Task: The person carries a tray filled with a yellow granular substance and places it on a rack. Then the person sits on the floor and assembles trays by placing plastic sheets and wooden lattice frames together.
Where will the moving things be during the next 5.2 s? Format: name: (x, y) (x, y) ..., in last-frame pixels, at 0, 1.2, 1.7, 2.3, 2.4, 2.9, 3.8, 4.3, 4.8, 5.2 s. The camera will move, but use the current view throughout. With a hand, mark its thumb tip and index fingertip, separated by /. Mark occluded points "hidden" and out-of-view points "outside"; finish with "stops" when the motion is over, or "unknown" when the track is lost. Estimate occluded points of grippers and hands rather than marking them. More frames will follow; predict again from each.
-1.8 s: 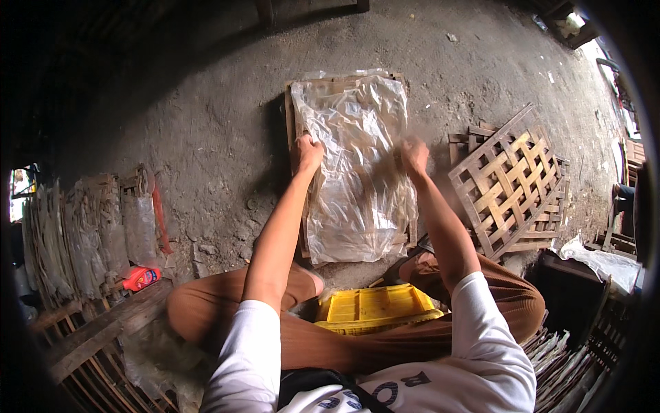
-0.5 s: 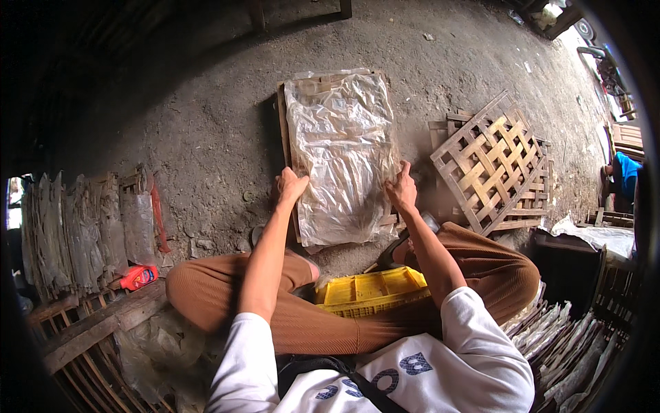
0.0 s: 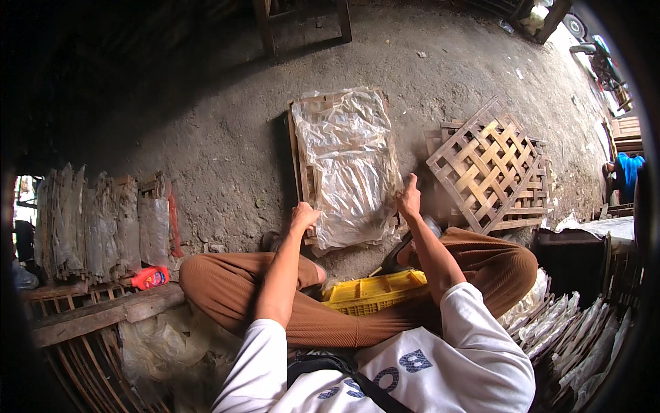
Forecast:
woven wooden lattice frame: (484, 165) (488, 159) (504, 139) (364, 126) (347, 149) (353, 168) (358, 170) (349, 157) (349, 157) (358, 167)
left hand: (320, 212)/(315, 218) (324, 199)/(310, 177) (350, 157)/(339, 142) (315, 147)/(378, 140) (295, 166)/(355, 152) (288, 190)/(301, 193) (303, 192)/(302, 202) (320, 202)/(309, 199) (322, 201)/(307, 195) (323, 202)/(307, 190)
right hand: (403, 192)/(412, 175) (467, 190)/(461, 187) (501, 153)/(506, 151) (379, 219)/(375, 207) (363, 233)/(352, 214) (355, 239)/(354, 234) (425, 206)/(418, 221) (407, 204)/(421, 199) (413, 203)/(422, 199) (458, 197)/(458, 203)

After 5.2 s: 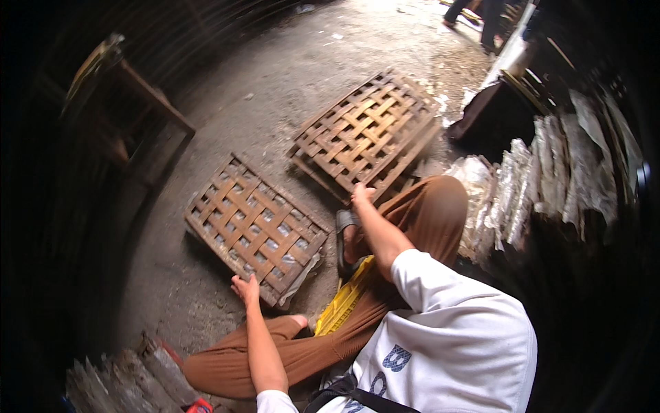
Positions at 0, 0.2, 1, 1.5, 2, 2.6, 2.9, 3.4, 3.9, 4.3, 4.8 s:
yellowish translucent plastic sheet: hidden hidden outside outside outside outside outside outside (139, 231) (169, 192) (173, 173)
left hand: (241, 294)/(226, 296) (248, 293)/(234, 294) outside outside outside outside outside (89, 393)/(81, 393) (78, 282)/(73, 278) (110, 247)/(99, 235) (113, 226)/(110, 220)
right hand: (329, 194)/(336, 197) (337, 190)/(340, 198) (338, 218)/(347, 215) (319, 236)/(326, 230) (316, 236)/(318, 231) (311, 234)/(311, 230) (306, 228)/(306, 226) (215, 241)/(214, 237) (175, 216)/(172, 178) (204, 144)/(204, 138) (194, 132)/(188, 102)

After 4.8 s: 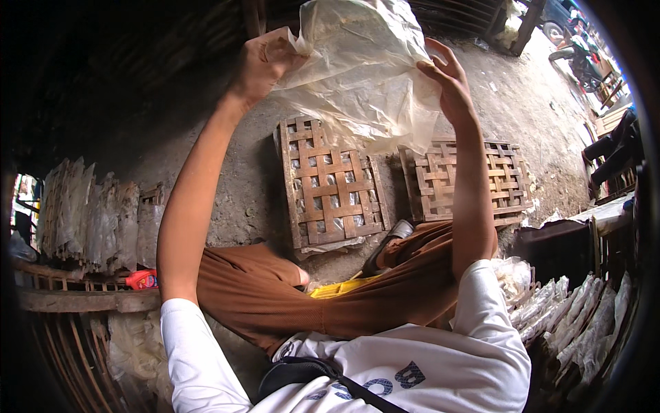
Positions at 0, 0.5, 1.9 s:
yellowish translucent plastic sheet: (361, 74) (340, 85) (320, 147)
left hand: (304, 55)/(308, 48) (272, 55)/(269, 66) (289, 198)/(294, 194)
right hand: (420, 65)/(423, 44) (423, 62)/(419, 50) (371, 172)/(365, 164)

